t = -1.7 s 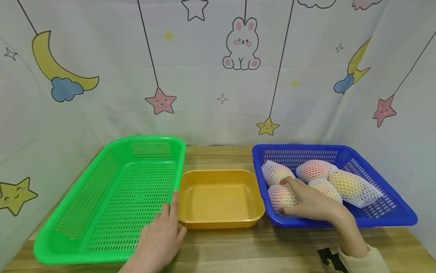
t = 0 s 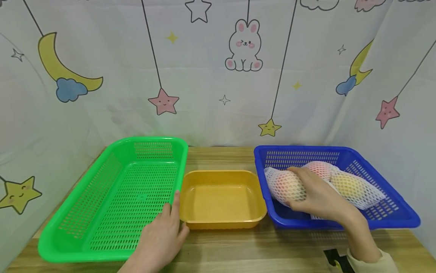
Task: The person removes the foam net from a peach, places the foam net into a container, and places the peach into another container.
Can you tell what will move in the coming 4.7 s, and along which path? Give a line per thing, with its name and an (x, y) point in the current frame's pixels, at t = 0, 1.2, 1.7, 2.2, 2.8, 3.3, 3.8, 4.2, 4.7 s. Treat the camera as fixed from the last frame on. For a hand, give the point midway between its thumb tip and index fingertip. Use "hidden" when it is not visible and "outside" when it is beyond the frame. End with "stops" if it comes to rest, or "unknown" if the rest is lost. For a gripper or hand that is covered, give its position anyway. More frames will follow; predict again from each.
pink and yellow peach: (290, 188) (287, 184) (285, 184) (283, 186) (278, 189) (276, 191) (272, 195) (270, 196) (267, 198)
white foam net: (289, 188) (286, 184) (285, 184) (282, 186) (278, 189) (275, 191) (271, 195) (269, 196) (267, 198)
left hand: (180, 205) (179, 206) (179, 207) (180, 206) (180, 205) (182, 204) (185, 204) (192, 202) (200, 201)
right hand: (281, 184) (281, 181) (279, 181) (275, 184) (270, 187) (266, 189) (264, 192) (261, 193) (258, 195)

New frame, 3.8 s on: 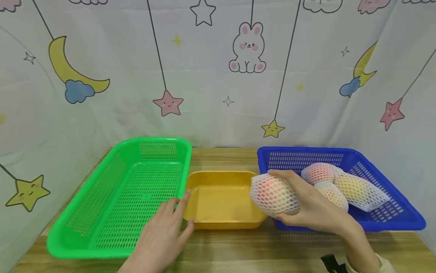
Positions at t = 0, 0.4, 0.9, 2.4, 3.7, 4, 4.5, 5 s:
pink and yellow peach: (275, 195) (273, 196) (270, 198) (253, 217) (246, 221) (245, 221) (244, 221) (242, 220)
white foam net: (275, 195) (273, 196) (270, 198) (255, 217) (247, 223) stops
left hand: (189, 203) (196, 201) (204, 200) (224, 212) (229, 223) (231, 225) stops
right hand: (267, 193) (265, 194) (261, 195) (250, 213) (243, 217) (243, 217) (243, 217) (247, 215)

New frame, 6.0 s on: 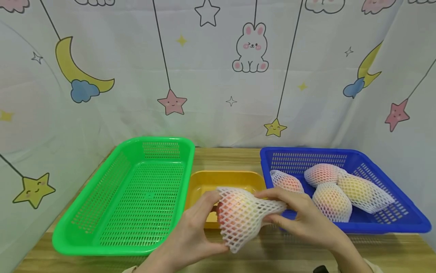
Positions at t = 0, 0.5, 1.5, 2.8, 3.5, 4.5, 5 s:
pink and yellow peach: (239, 215) (237, 214) (234, 211) (228, 207) (225, 204) (193, 206) (171, 202)
white foam net: (245, 215) (244, 214) (246, 209) (255, 202) (261, 197) (247, 193) (227, 188)
left hand: (227, 220) (225, 218) (222, 213) (220, 209) (219, 207) (188, 209) (166, 204)
right hand: (257, 207) (259, 207) (264, 201) (274, 190) (282, 185) (262, 185) (239, 193)

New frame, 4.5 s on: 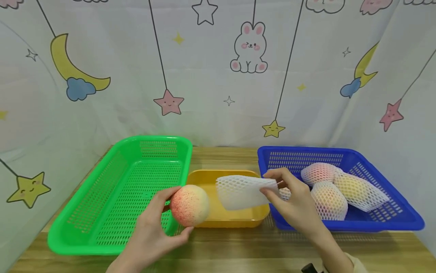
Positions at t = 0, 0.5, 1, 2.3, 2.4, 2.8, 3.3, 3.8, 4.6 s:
pink and yellow peach: (190, 206) (167, 201) (154, 203) (156, 218) stops
white foam net: (244, 192) (225, 187) (214, 189) (205, 188) (204, 190) (204, 193) (202, 196) stops
left hand: (185, 208) (163, 203) (150, 203) (153, 216) (152, 217) (154, 218) (155, 214) (157, 213) (156, 207)
right hand: (259, 184) (236, 192) (222, 197) (203, 197) (202, 200) (192, 208) (188, 208) (188, 208) (194, 204)

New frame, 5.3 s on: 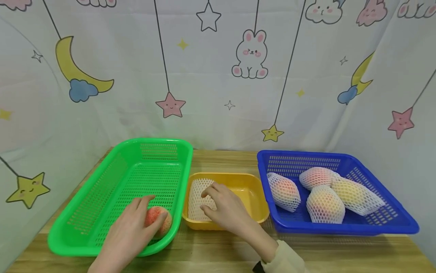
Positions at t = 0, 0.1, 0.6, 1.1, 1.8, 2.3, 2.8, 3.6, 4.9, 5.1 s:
left hand: (159, 202) (161, 202) (174, 203) (186, 206) (188, 207) (189, 209) stops
right hand: (199, 201) (199, 200) (207, 195) (222, 191) (247, 185) (264, 178) (267, 180) (271, 182) (272, 191) (273, 191)

